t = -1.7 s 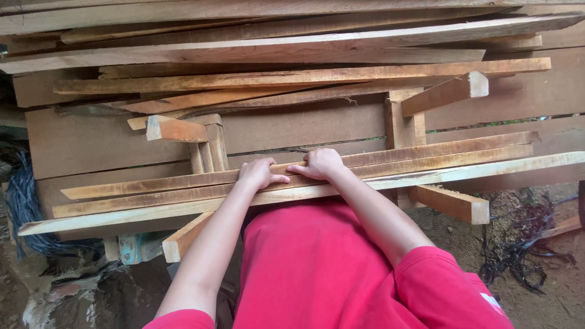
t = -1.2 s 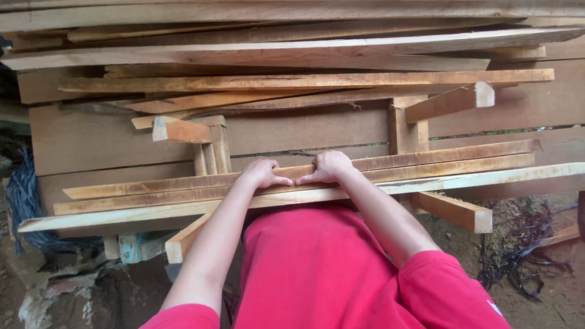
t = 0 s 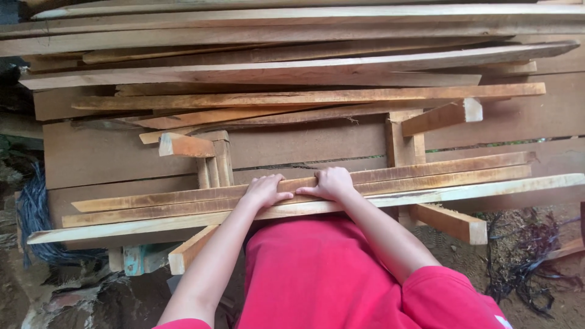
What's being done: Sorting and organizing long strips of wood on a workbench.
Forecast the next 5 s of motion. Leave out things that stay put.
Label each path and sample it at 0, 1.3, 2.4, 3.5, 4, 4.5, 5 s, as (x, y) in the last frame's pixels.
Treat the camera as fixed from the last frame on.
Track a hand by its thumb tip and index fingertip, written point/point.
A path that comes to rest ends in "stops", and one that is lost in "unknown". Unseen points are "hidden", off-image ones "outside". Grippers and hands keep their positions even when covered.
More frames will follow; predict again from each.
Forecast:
orange-brown wood strip: (311, 96) (308, 106) (312, 149) (315, 158) (317, 178) (318, 179) (322, 165)
left hand: (291, 195)/(284, 183) (251, 129)/(251, 109) (272, 165)/(271, 146) (296, 184)/(278, 154) (302, 212)/(281, 170) (297, 210)/(281, 175) (300, 208)/(278, 165)
right hand: (299, 193)/(320, 184) (370, 109)/(369, 90) (358, 156)/(361, 137) (318, 154)/(324, 154) (321, 177)/(328, 172) (312, 184)/(323, 175) (311, 169)/(315, 157)

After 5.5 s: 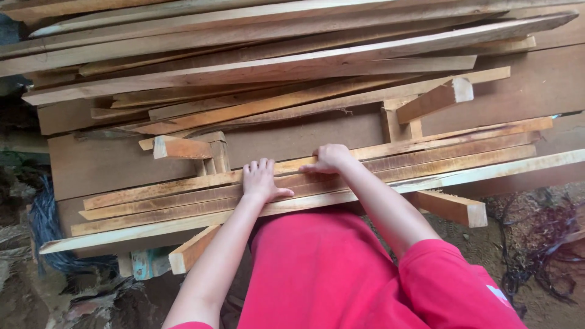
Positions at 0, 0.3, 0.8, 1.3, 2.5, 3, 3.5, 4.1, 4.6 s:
orange-brown wood strip: (314, 163) (312, 162) (307, 163) (306, 162) (300, 177) (296, 175) (297, 176) (297, 170) (300, 169)
left hand: (291, 195)/(272, 162) (292, 194)/(271, 157) (291, 195)/(271, 159) (291, 197)/(270, 155) (291, 205)/(269, 171) (291, 204)/(270, 175) (291, 202)/(269, 175) (291, 188)/(269, 173) (246, 94)/(232, 67)
right hand: (302, 170)/(315, 163) (300, 167)/(315, 161) (287, 171)/(306, 163) (296, 164)/(300, 157) (295, 187)/(316, 175) (296, 182)/(317, 174) (297, 187)/(318, 175) (300, 163)/(312, 163) (330, 75)/(334, 47)

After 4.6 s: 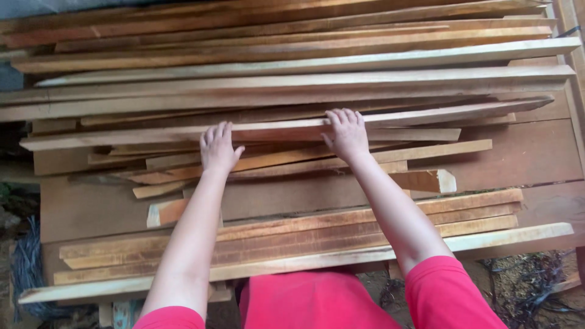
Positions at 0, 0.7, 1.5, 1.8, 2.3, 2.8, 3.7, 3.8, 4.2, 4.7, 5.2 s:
long pale pinkish wood strip: (292, 129) (305, 250) (303, 215) (304, 205) (304, 206) (301, 230) (300, 271) stops
left hand: (242, 150)/(230, 124) (240, 209)/(233, 191) (254, 214)/(254, 199) (259, 211)/(260, 198) (264, 206)/(258, 200) (266, 225)/(254, 218) (272, 260)/(268, 247) (272, 259)/(268, 246) (275, 260)/(268, 248) (273, 263)/(267, 255) (275, 260)/(274, 243)
right hand: (324, 136)/(328, 112) (350, 196)/(358, 180) (320, 205)/(327, 190) (319, 196)/(326, 189) (317, 198)/(329, 194) (320, 219)/(333, 207) (327, 255)/(329, 239) (328, 254)/(329, 239) (330, 256)/(331, 242) (329, 260)/(334, 251) (323, 256)/(322, 240)

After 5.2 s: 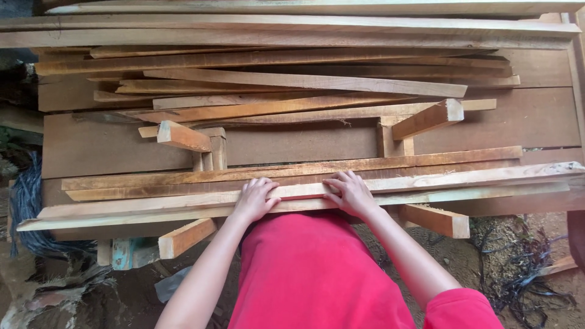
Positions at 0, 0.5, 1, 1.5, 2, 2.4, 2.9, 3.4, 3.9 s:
left hand: (277, 201)/(277, 185) (285, 216)/(280, 188) (286, 217)/(279, 189) (286, 215)/(280, 184) (284, 215)/(279, 185) (283, 213)/(278, 183) (282, 215)/(277, 185) (280, 214)/(277, 186) (287, 212)/(277, 179)
right hand: (326, 197)/(326, 183) (323, 200)/(326, 184) (324, 199)/(327, 188) (320, 202)/(325, 184) (319, 199)/(326, 183) (318, 197)/(325, 182) (332, 198)/(339, 183) (330, 198)/(334, 182) (322, 212)/(324, 177)

